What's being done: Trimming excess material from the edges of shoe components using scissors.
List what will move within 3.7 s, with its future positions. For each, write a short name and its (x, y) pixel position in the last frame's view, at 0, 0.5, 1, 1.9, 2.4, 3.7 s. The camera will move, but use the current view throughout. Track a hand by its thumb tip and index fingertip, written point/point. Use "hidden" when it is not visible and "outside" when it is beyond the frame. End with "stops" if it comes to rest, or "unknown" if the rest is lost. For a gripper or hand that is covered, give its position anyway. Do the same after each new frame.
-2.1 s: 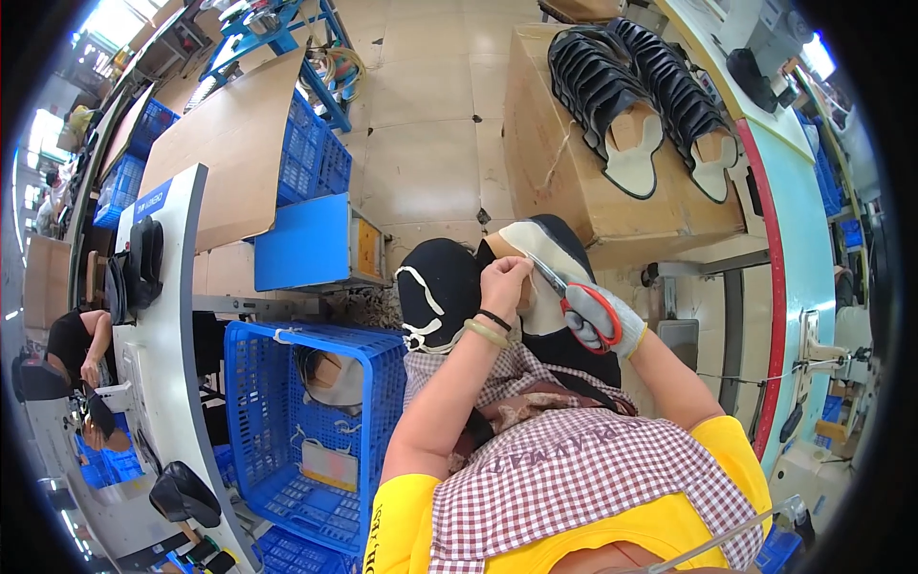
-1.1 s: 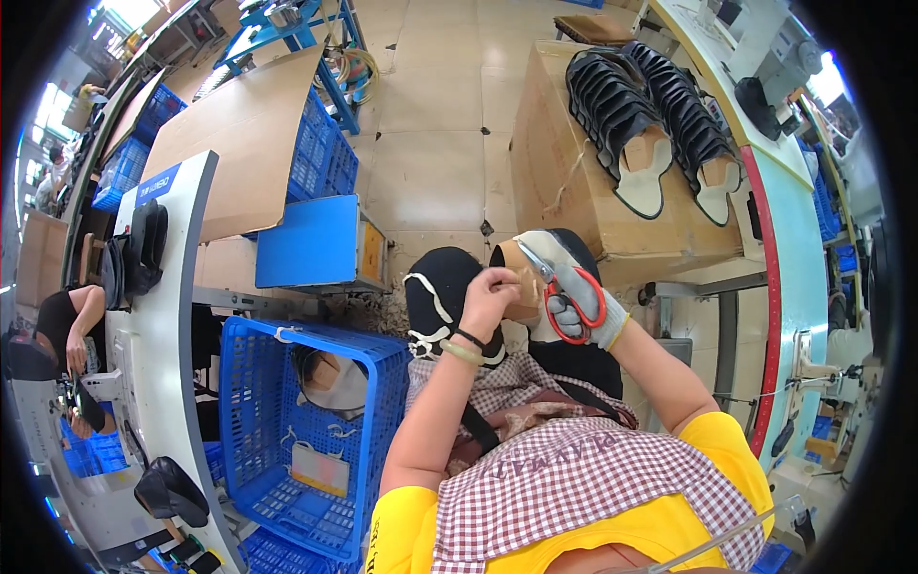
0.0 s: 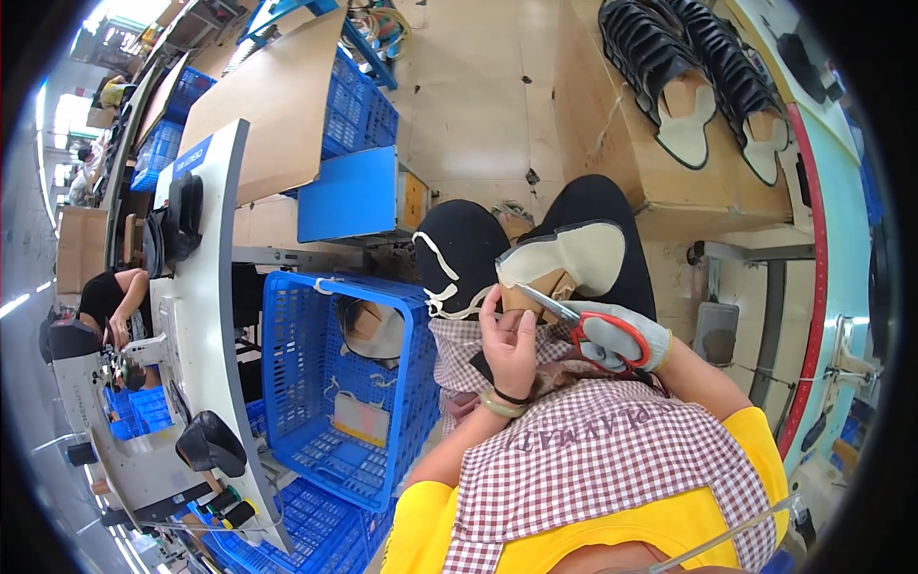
red-handled scissors: (577, 319) (579, 325) (585, 338) (601, 296) (678, 257) (707, 243)
black shoe upper with cream lining: (559, 268) (572, 273) (579, 283) (592, 255) (652, 284) (633, 254)
left hand: (530, 317)/(502, 290) (518, 298)/(513, 289) (538, 321)/(538, 319) (523, 272)/(520, 235) (624, 309)/(630, 284) (618, 278)/(625, 259)
right hand: (588, 322)/(562, 320) (585, 343)/(566, 320) (589, 348)/(575, 340) (606, 306)/(588, 295) (671, 265)/(679, 251) (682, 260)/(683, 228)

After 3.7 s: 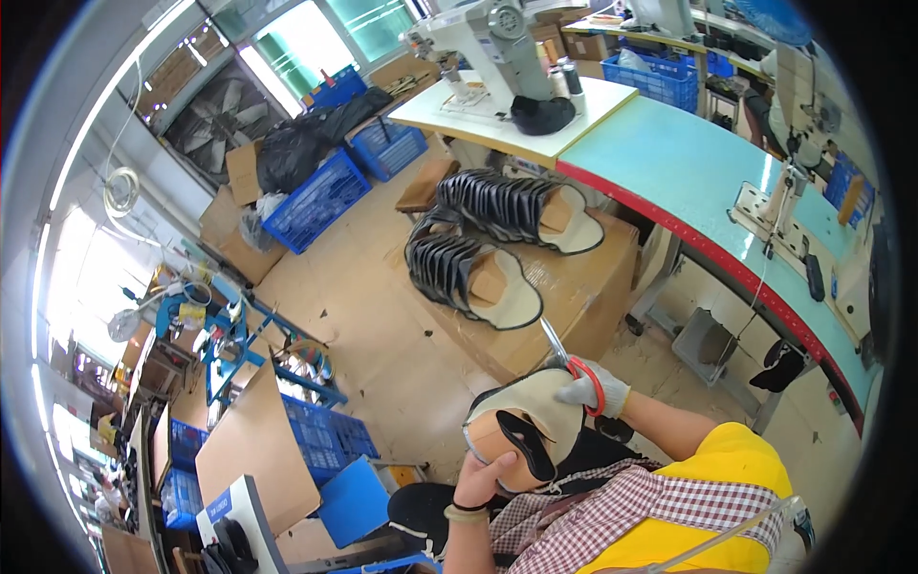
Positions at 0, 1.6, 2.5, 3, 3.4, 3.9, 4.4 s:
red-handled scissors: (568, 363) (591, 232) (422, 478) (469, 431) (468, 429) (509, 357) (491, 384)
black shoe upper with cream lining: (524, 428) (502, 303) stops
black shoe upper with cream lining: hidden (458, 571) (408, 571) (443, 464) (470, 464) (503, 425) (478, 447)
left hand: (512, 457)/(513, 439) outside outside (424, 501)/(405, 498) (439, 477)/(444, 462) (495, 475)/(489, 468) (485, 469)/(494, 473)
right hand: (558, 396)/(547, 372) (569, 222)/(572, 216) (425, 489)/(401, 465) (458, 448)/(447, 411) (462, 447)/(445, 420) (503, 379)/(499, 355) (481, 404)/(481, 380)

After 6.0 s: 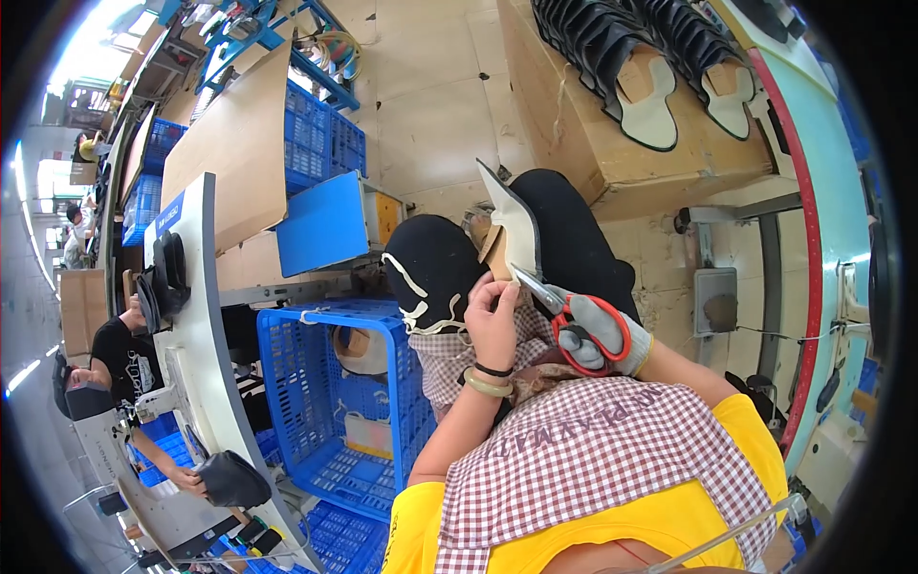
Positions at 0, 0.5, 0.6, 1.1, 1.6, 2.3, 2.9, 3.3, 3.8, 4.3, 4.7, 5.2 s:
red-handled scissors: (562, 309) (577, 316) (576, 316) (574, 294) (591, 319) (586, 321) (585, 307) (579, 295) (568, 280) (580, 298) (584, 290) (567, 283)
black shoe upper with cream lining: (508, 234) (518, 240) (520, 239) (527, 241) (534, 263) (530, 261) (534, 270) (532, 269) (526, 258) (551, 254) (547, 244) (539, 246)
left hand: (510, 283)/(510, 285) (544, 295)/(546, 292) (547, 296)/(549, 293) (562, 329)/(557, 326) (545, 373)/(543, 368) (540, 296)/(531, 294) (553, 301)/(549, 300) (558, 317)/(553, 312) (561, 338)/(558, 337) (540, 262)/(520, 252) (531, 246)/(527, 241) (511, 248)/(513, 250)
right hand: (579, 298)/(547, 296) (589, 308)/(563, 298) (586, 307)/(565, 295) (583, 287)/(567, 273) (600, 313)/(586, 302) (593, 321)/(579, 304) (589, 307)/(577, 297) (583, 292)/(577, 301) (572, 271)/(566, 285) (593, 295)/(572, 306) (596, 283)/(579, 296) (571, 289)/(555, 279)

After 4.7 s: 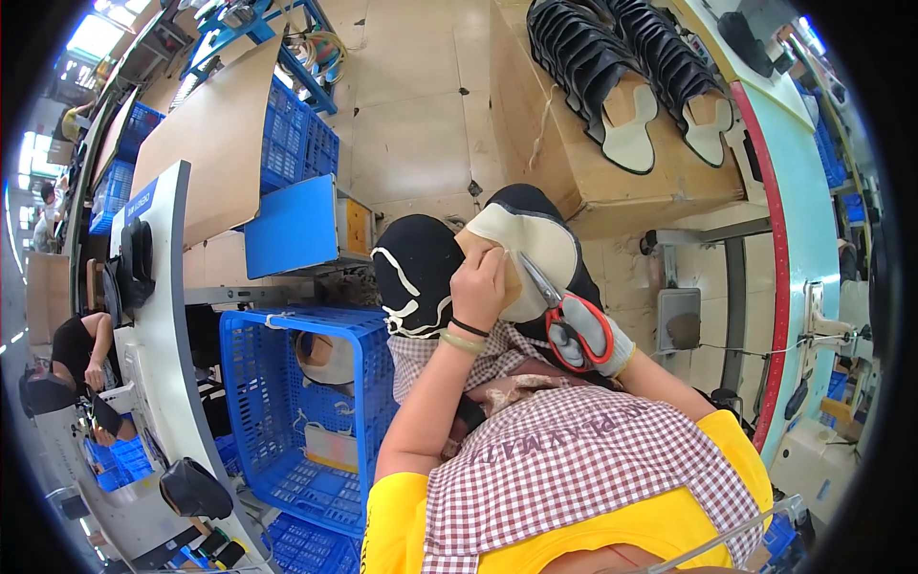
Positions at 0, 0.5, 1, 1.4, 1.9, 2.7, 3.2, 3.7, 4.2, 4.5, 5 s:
red-handled scissors: (558, 304) (542, 297) (548, 281) (549, 268) (550, 260) (552, 252) (546, 251) (532, 249) (521, 248) (521, 243) (513, 250)
black shoe upper with cream lining: (522, 258) (513, 259) (517, 256) (514, 252) (517, 252) (518, 249) (522, 250) (519, 253) (519, 253) (512, 257) (475, 235)
left hand: (506, 260)/(503, 254) (486, 260)/(487, 262) (495, 260)/(495, 266) (501, 266)/(501, 271) (487, 238)/(494, 244) (493, 238)/(494, 249) (494, 230)/(503, 246) (503, 239)/(507, 255) (498, 253)/(501, 263) (473, 236)/(479, 243) (448, 260)/(450, 279)
right hand: (570, 297)/(552, 310) (546, 302)/(529, 292) (549, 292)/(535, 271) (550, 276)/(536, 259) (552, 265)/(538, 252) (558, 248)/(554, 259) (545, 256)/(542, 256) (536, 241)/(544, 265) (520, 233)/(530, 260) (521, 234)/(516, 237) (523, 236)/(515, 259)

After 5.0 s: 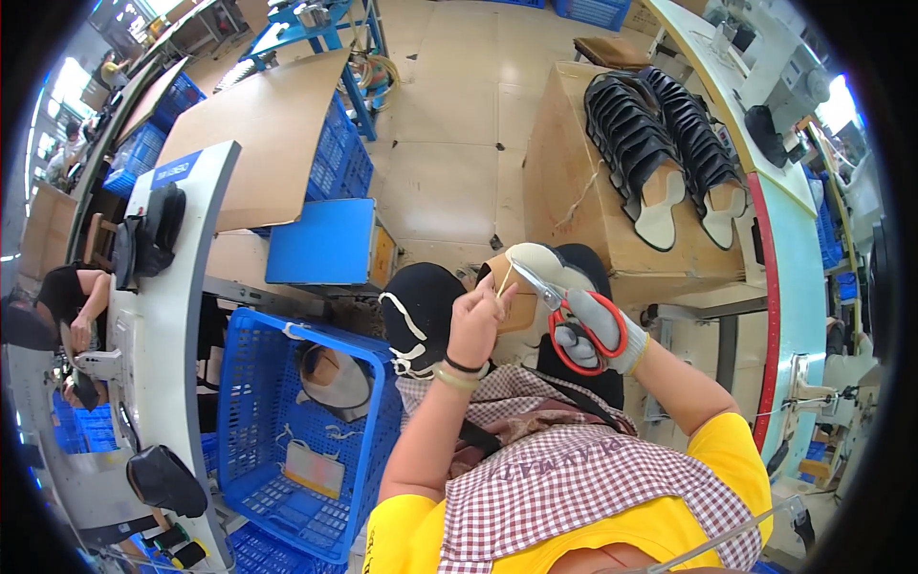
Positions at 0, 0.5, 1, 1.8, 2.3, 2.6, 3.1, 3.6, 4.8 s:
red-handled scissors: (559, 303) (551, 338) (584, 360) (593, 356) (593, 346) (593, 345) (611, 350) (578, 284) (696, 253)
black shoe upper with cream lining: (526, 284) (503, 306) (531, 322) (533, 325) (548, 325) (554, 328) (546, 337) (522, 327) (663, 223)
left hand: (497, 303)/(497, 320) (508, 371)/(506, 380) (512, 342)/(506, 335) (536, 336)/(539, 328) (559, 346)/(563, 341) (542, 358)/(546, 354) (545, 366)/(547, 348) (498, 325)/(515, 312) (534, 260)/(536, 237)
right hand: (572, 291)/(558, 311) (569, 326)/(537, 336) (602, 356)/(562, 352) (607, 347)/(577, 361) (604, 335)/(587, 360) (602, 330)/(590, 356) (609, 364)/(594, 336) (594, 287)/(559, 269) (689, 254)/(705, 243)

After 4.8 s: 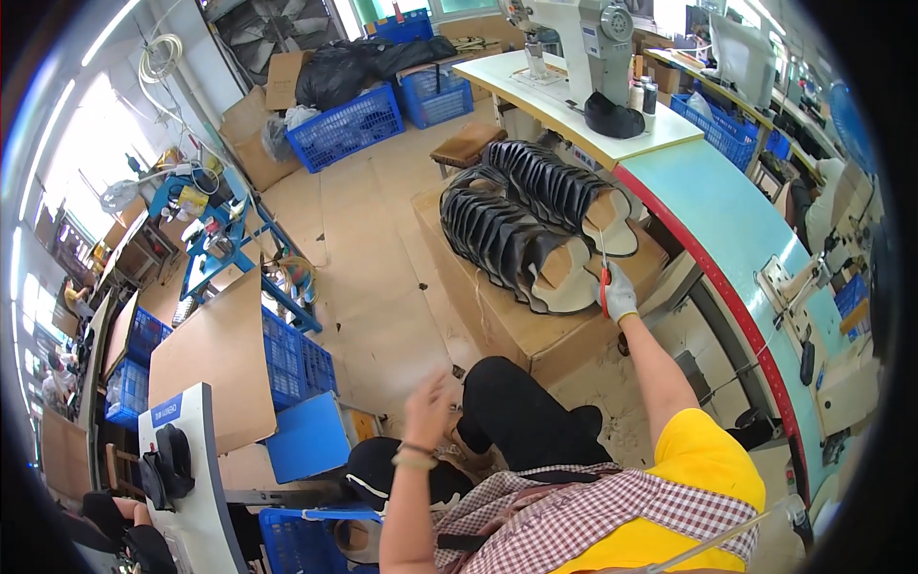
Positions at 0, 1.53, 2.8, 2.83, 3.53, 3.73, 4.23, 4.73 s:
red-handled scissors: (604, 276) (605, 243) (535, 274) (530, 277) (589, 295) (546, 359) (560, 408) (496, 388)
black shoe upper with cream lining: (359, 540) (378, 543) (432, 454) (442, 453) (489, 464) (487, 469) (486, 442) (459, 437)
left hand: (448, 394)/(440, 375) (366, 552)/(361, 562) (394, 484)/(386, 490) (412, 476)/(405, 486) (471, 488)/(458, 504) (433, 482)/(421, 481) (436, 425)/(427, 428) (412, 420)/(418, 416)
right hand: (598, 282)/(606, 260) (582, 240)/(590, 224) (536, 286)/(538, 261) (534, 282)/(537, 258) (575, 291)/(579, 287) (534, 368)/(524, 349) (550, 426)/(548, 409) (483, 404)/(488, 371)

